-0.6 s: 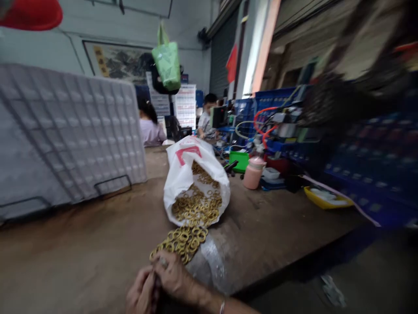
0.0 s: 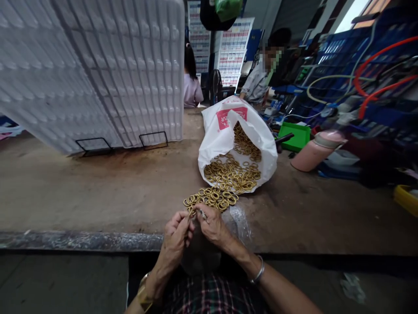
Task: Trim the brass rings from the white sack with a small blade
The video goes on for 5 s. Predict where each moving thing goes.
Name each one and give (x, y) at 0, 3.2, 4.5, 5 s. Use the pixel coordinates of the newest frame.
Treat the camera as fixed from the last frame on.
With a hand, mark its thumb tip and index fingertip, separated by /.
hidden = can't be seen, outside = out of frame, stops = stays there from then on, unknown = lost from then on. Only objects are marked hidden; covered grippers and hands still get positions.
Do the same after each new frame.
small metal trimming blade: (202, 214) (190, 201) (196, 208) (190, 215)
handful of brass rings: (191, 218) (179, 227) (185, 216) (184, 221)
left hand: (190, 215)/(191, 221) (185, 210)/(183, 210) (184, 214)/(185, 221) (185, 213)/(185, 221)
right hand: (198, 214)/(191, 214) (194, 206)/(188, 201) (190, 208)/(187, 213) (195, 220)/(188, 218)

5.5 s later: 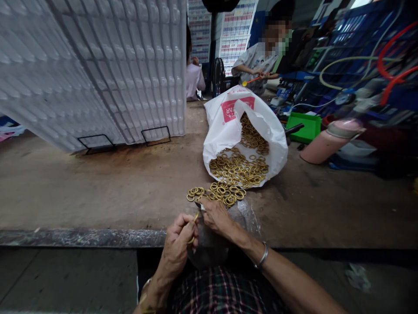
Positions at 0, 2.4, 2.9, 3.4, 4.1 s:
small metal trimming blade: (201, 207) (200, 198) (199, 197) stops
handful of brass rings: (194, 225) hidden hidden hidden (190, 206)
right hand: (207, 212)/(200, 208) (195, 202)/(199, 210) (192, 198)/(197, 205) (192, 196)/(194, 203) (190, 194)/(192, 203)

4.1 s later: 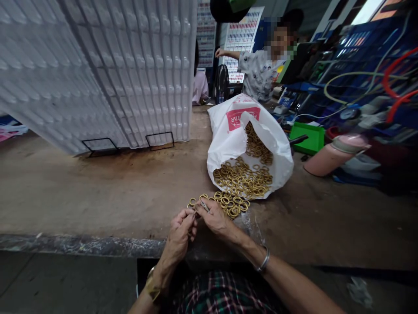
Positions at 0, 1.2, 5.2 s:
small metal trimming blade: (204, 206) (198, 219) (195, 209)
handful of brass rings: (195, 218) (192, 227) (189, 219)
right hand: (195, 205)/(197, 214) (204, 220)/(198, 217) (192, 210)/(189, 214)

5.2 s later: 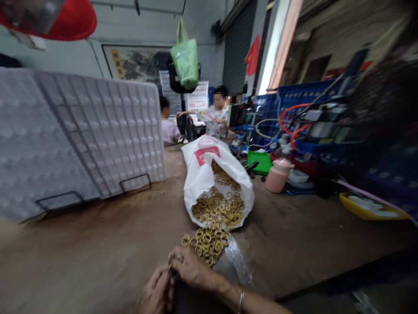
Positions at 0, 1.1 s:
small metal trimming blade: (176, 257) (176, 270)
right hand: (172, 259)/(170, 265) (179, 272)/(172, 273)

